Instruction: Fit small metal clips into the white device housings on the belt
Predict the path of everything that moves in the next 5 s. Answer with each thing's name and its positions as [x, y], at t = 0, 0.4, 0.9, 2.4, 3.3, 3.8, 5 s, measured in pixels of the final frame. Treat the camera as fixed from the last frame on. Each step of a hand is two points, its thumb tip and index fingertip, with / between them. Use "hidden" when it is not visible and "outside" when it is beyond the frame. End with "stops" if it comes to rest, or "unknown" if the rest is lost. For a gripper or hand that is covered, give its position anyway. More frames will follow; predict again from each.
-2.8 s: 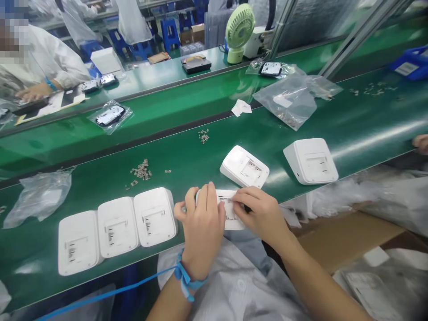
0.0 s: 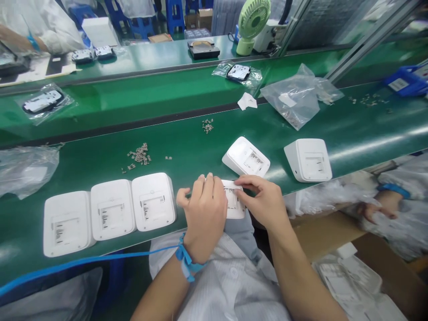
white device housing: [225, 199] [224, 199] [221, 201] [189, 192] stops
white device housing: [308, 160] [308, 160] [308, 160] [308, 160] [308, 160] [316, 158] [268, 179]
left hand: [220, 189]/[221, 179] [219, 189]/[221, 179] [214, 191]/[223, 181] [220, 218]/[227, 218] [198, 182]/[206, 180] [327, 143]/[321, 144] [292, 196]/[281, 173]
right hand: [239, 189]/[235, 183] [239, 191]/[233, 183] [238, 191]/[234, 187] [208, 130]/[207, 133] [216, 116]/[214, 119] [323, 171]/[317, 167] [296, 175]/[285, 175]

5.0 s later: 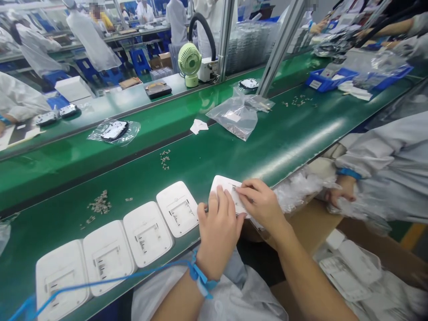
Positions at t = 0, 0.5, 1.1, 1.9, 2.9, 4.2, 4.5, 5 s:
white device housing: [108, 257] [108, 257] [108, 257] [108, 257] [111, 257] [154, 266] stops
white device housing: [147, 234] [147, 234] [147, 234] [147, 234] [165, 233] [156, 213] stops
left hand: [242, 212]/[230, 191] [241, 212]/[229, 191] [240, 212]/[229, 191] [222, 223]/[212, 201] [149, 232]/[144, 216] [129, 265]/[122, 263] [130, 267]/[126, 268] [130, 266]/[125, 267]
right hand: [243, 190]/[235, 192] [242, 191]/[239, 192] [241, 191]/[237, 188] [216, 170]/[209, 169] [175, 205]/[174, 207] [161, 250]/[156, 257] [161, 254]/[150, 252] [161, 257]/[150, 261]

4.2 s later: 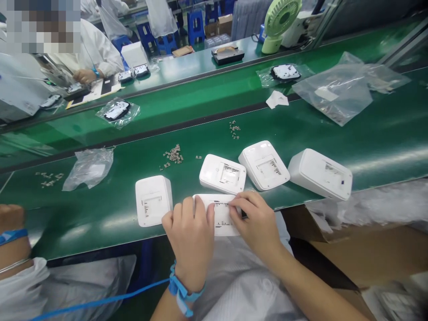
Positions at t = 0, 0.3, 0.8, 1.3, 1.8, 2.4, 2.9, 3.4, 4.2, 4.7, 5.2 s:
right hand: [235, 203]/[230, 207] [235, 206]/[229, 200] [235, 208]/[229, 207] [235, 206]/[227, 208] [236, 202]/[232, 199] [236, 204]/[233, 201] [235, 210]/[226, 208] [234, 210]/[225, 208] [233, 202]/[234, 199] [231, 202]/[232, 196] [229, 202]/[227, 195]

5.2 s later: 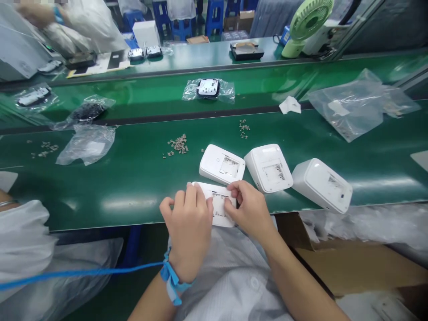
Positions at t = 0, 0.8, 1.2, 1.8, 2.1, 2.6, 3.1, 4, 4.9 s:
white device housing: [214, 204] [216, 201] [219, 197] [210, 194] [196, 185] [174, 179] [149, 180] [110, 181] [58, 185]
white device housing: [222, 166] [222, 166] [222, 166] [222, 166] [222, 166] [218, 165] [194, 172] [149, 184] [95, 189]
white device housing: [269, 169] [269, 169] [269, 169] [269, 169] [269, 169] [253, 152] [222, 162] [222, 162] [136, 190]
white device housing: [322, 185] [322, 185] [322, 185] [322, 185] [322, 185] [322, 185] [322, 185] [216, 176] [178, 184]
left hand: [206, 197]/[199, 186] [198, 189]/[197, 177] [200, 189]/[196, 179] [201, 192]/[197, 181] [186, 183]/[190, 171] [219, 173]/[189, 167] unknown
right hand: [230, 198]/[228, 191] [234, 197]/[233, 194] [228, 198]/[223, 189] [225, 194]/[221, 191] [247, 195]/[249, 185] [246, 177]/[255, 161] [283, 194]/[293, 182] [204, 205]/[200, 186] [172, 215]/[162, 201]

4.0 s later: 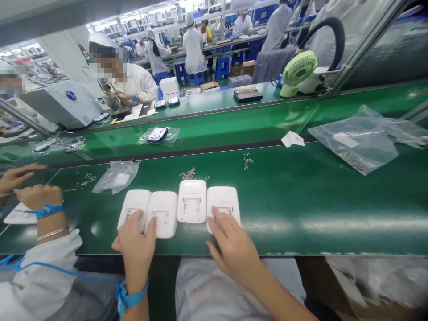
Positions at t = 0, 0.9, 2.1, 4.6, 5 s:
white device housing: [134, 210] [124, 215] stops
white device housing: [163, 214] [151, 218] stops
white device housing: [193, 202] [153, 219] [181, 213] stops
white device housing: [223, 209] [188, 214] [197, 217] [265, 221] [254, 221]
left hand: [151, 217]/[142, 212] [167, 237]/[160, 228] [200, 224]/[194, 209] [258, 236]/[251, 214] [261, 241]/[249, 225]
right hand: [211, 239]/[207, 219] [181, 247]/[173, 231] [229, 166]/[225, 165] [283, 232]/[275, 230] [270, 215]/[262, 214]

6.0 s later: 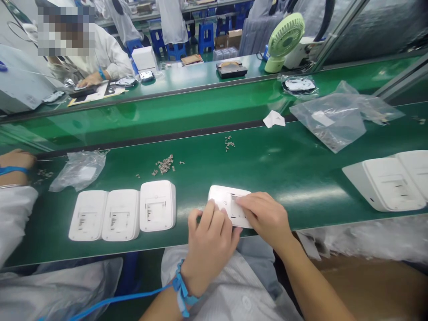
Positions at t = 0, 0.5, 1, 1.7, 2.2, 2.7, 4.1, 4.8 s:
white device housing: [231, 206] [231, 207] [214, 210] [200, 206] [184, 204] [160, 205] [165, 205] [165, 205]
left hand: [236, 226]/[228, 214] [236, 227]/[227, 214] [221, 216]/[212, 205] [194, 209]/[190, 194] [173, 212]/[175, 194] [185, 212]/[181, 200] [225, 232]/[228, 222] [206, 233]/[208, 224]
right hand: [244, 203]/[235, 205] [244, 198]/[236, 194] [230, 197]/[228, 194] [229, 151]/[226, 149] unknown

